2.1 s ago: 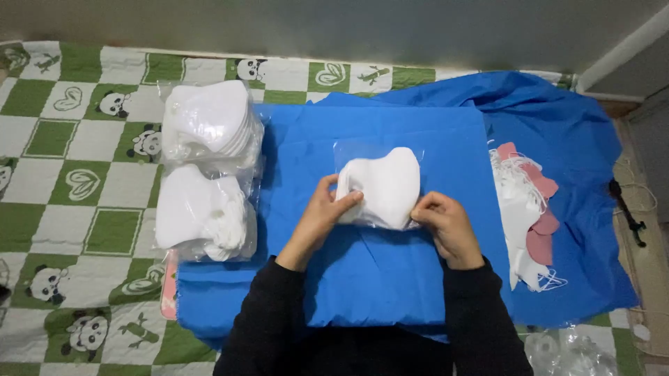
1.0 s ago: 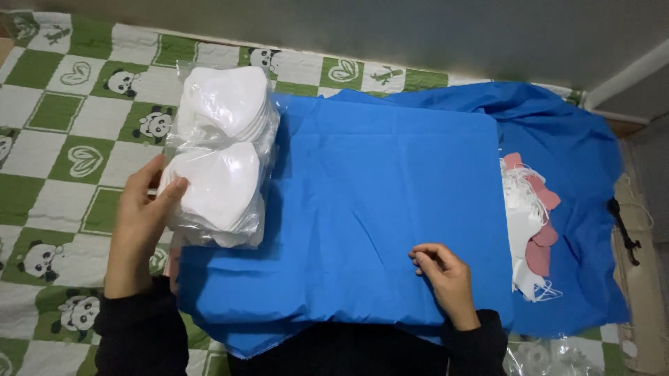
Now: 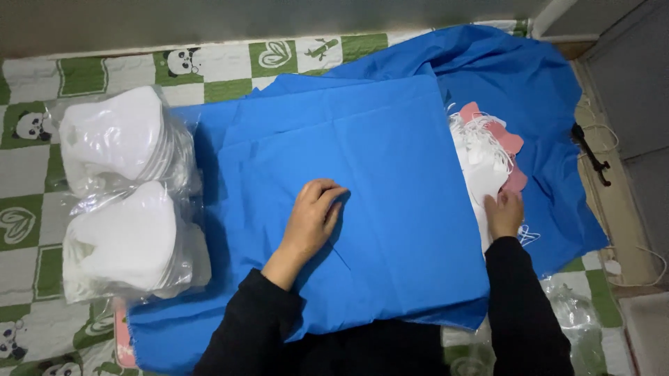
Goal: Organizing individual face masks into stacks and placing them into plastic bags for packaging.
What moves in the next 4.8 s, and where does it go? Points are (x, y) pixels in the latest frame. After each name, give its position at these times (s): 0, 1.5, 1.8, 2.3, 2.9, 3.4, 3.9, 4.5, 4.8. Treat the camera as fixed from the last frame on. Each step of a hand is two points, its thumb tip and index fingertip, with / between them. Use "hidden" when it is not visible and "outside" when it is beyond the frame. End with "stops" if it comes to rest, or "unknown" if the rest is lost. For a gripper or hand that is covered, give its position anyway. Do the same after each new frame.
small bunch of white masks: (485, 172) (495, 85) (400, 135) (394, 112) stops
large bunch of white masks: hidden hidden hidden hidden (469, 210) (469, 210) (469, 210) (468, 217) (469, 225)
left hand: (339, 204)/(346, 191) (329, 201)/(334, 180) (326, 199)/(334, 179) stops
right hand: (484, 197)/(503, 191) (494, 139)/(510, 114) (426, 158)/(404, 139) (471, 146)/(473, 111) (473, 225)/(480, 217) (464, 232)/(475, 208) (456, 220)/(461, 176) (464, 235)/(454, 210) (459, 238)/(460, 222)

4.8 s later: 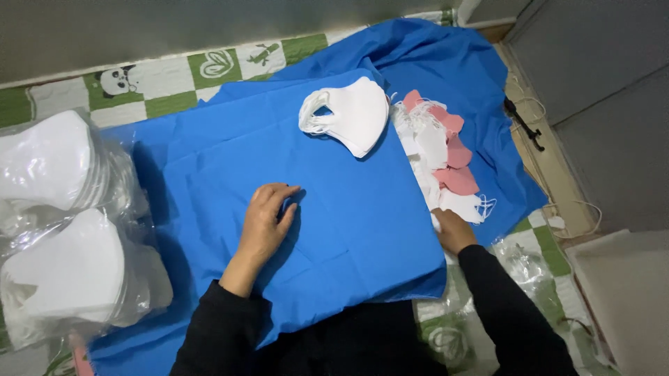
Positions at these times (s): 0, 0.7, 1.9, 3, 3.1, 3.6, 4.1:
large bunch of white masks: (437, 217) (492, 193) (335, 224) (343, 114) (345, 115) stops
left hand: (294, 205)/(299, 189) (298, 211)/(299, 190) (331, 214)/(297, 177) (302, 201)/(283, 176) (302, 201)/(285, 177) (304, 204)/(293, 182) (302, 204)/(294, 183)
right hand: (432, 231)/(431, 215) (521, 185)/(533, 140) (346, 231)/(364, 160) (367, 122)/(358, 119) (369, 121)/(355, 116) (402, 126)/(410, 102) (377, 121)/(400, 91)

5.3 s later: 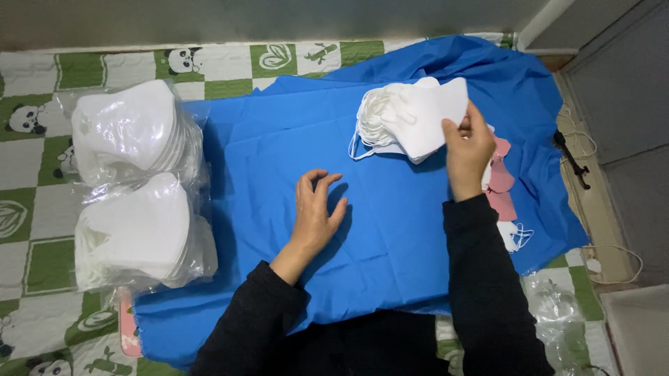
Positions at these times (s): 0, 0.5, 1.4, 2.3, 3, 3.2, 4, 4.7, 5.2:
white face mask: (429, 117) (351, 189) (315, 191) (323, 191) (323, 191) (323, 191) hidden hidden hidden
white face mask: hidden hidden hidden hidden (432, 115) (383, 156) (319, 190) stops
left hand: (345, 200)/(340, 177) (313, 181)/(296, 143) (280, 189)/(273, 179) (303, 184)/(297, 167) (310, 181)/(302, 158) (335, 197)/(294, 140) (275, 198)/(273, 182) (281, 193)/(280, 182) (283, 195)/(290, 179)
right hand: (446, 122)/(465, 101) (372, 187)/(381, 153) (330, 187)/(330, 182) (425, 132)/(448, 118) (441, 127)/(449, 111) (388, 174)/(396, 156) (337, 196)/(335, 163) (331, 204)/(334, 173) (335, 200)/(334, 172)

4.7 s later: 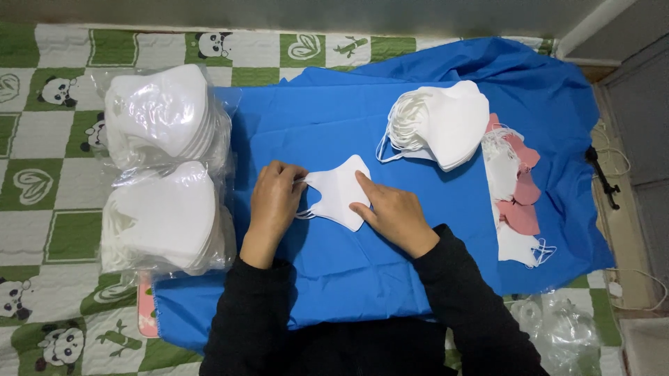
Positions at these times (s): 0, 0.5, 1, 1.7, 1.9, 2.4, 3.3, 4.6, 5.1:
white face mask: hidden hidden hidden hidden (449, 124) (416, 150) (342, 192) stops
left hand: (302, 187)/(303, 176) (305, 190)/(313, 174) (298, 184)/(299, 153) (309, 177)/(301, 152) (310, 179)/(301, 152) (336, 184)/(310, 135) (301, 193)/(297, 176) unknown
right hand: (354, 203)/(358, 171) (358, 200)/(359, 170) (468, 135)/(491, 116) (449, 140)/(492, 109) (449, 142)/(484, 110) (435, 163)/(469, 132) (366, 194)/(365, 164) (457, 140)/(488, 121) (457, 140)/(485, 117)

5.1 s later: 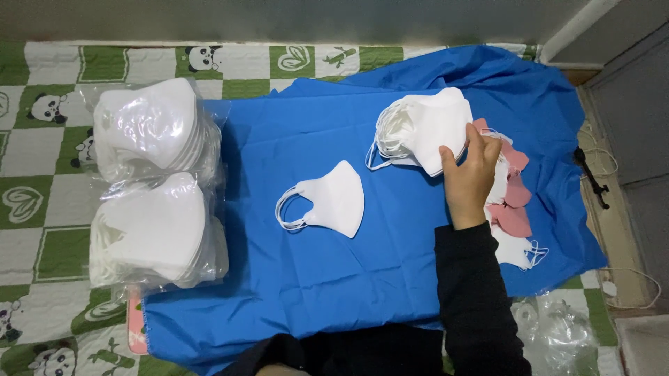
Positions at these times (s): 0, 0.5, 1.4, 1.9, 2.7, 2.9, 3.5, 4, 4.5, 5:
white face mask: hidden (448, 129) (337, 198) stops
white face mask: hidden hidden hidden hidden hidden hidden hidden hidden (439, 135) (411, 160)
right hand: (445, 147)/(471, 125) (460, 144)/(473, 130) (365, 201)/(353, 176) (359, 206)/(348, 184) (442, 153)/(482, 124) (441, 155)/(478, 126) (440, 157)/(471, 129) (441, 158)/(474, 129) (442, 155)/(470, 128) (429, 172)/(439, 152)

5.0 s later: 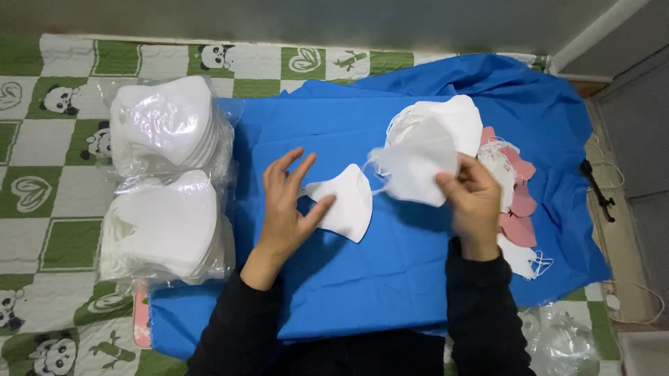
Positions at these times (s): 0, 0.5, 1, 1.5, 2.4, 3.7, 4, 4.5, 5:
white face mask: (418, 162) (345, 196) (339, 202) (340, 203) (340, 203) hidden hidden hidden hidden
white face mask: hidden hidden hidden hidden (452, 133) (338, 203) stops
left hand: (336, 195)/(315, 153) (295, 200)/(298, 185) (291, 205)/(296, 190) (301, 204)/(295, 179) (310, 193)/(302, 173) (296, 206)/(300, 184) (307, 203)/(311, 184) stops
right hand: (436, 175)/(446, 154) (365, 201)/(362, 177) (356, 211)/(352, 185) (430, 165)/(436, 155) (467, 151)/(477, 139) (367, 209)/(354, 186) (357, 213)/(353, 188) (359, 213)/(361, 186) (449, 157)/(479, 140)

